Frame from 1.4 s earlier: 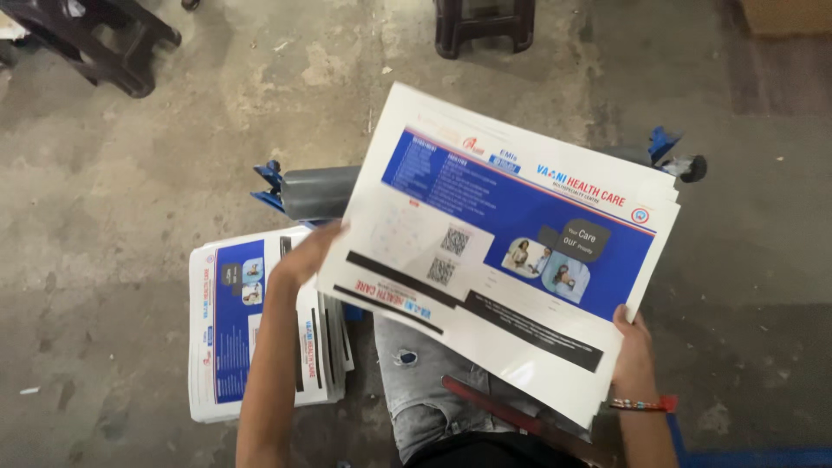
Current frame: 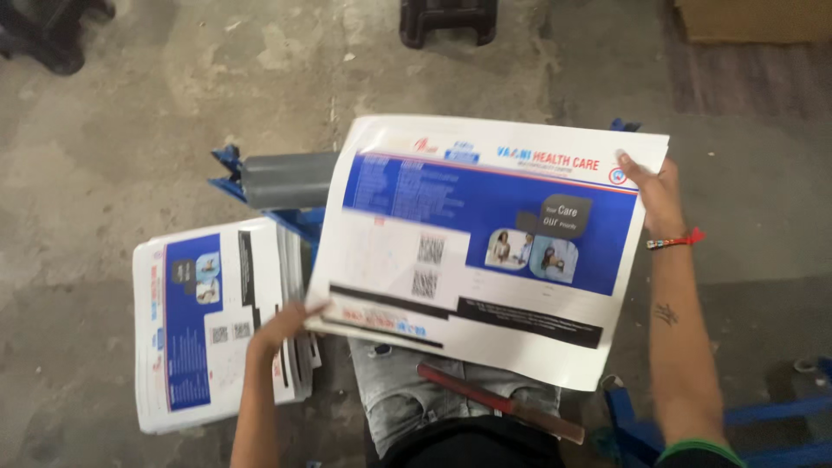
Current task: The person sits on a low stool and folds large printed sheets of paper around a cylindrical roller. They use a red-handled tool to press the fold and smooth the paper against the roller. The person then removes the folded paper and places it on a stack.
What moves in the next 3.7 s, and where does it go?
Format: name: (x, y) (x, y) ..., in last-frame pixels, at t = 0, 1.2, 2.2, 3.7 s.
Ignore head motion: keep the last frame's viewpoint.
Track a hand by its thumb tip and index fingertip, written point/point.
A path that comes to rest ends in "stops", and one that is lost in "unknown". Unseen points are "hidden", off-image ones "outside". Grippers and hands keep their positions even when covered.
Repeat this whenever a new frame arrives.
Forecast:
bundle of blue and white printed sheets: (484, 250) (453, 269) (425, 213) (205, 319)
left hand: (324, 299)/(311, 294) (340, 166)/(333, 156) (330, 314)/(318, 305) (222, 389)/(211, 395)
right hand: (619, 161)/(617, 158) (522, 257)/(521, 227) (581, 279)/(592, 290) (426, 281)/(425, 278)

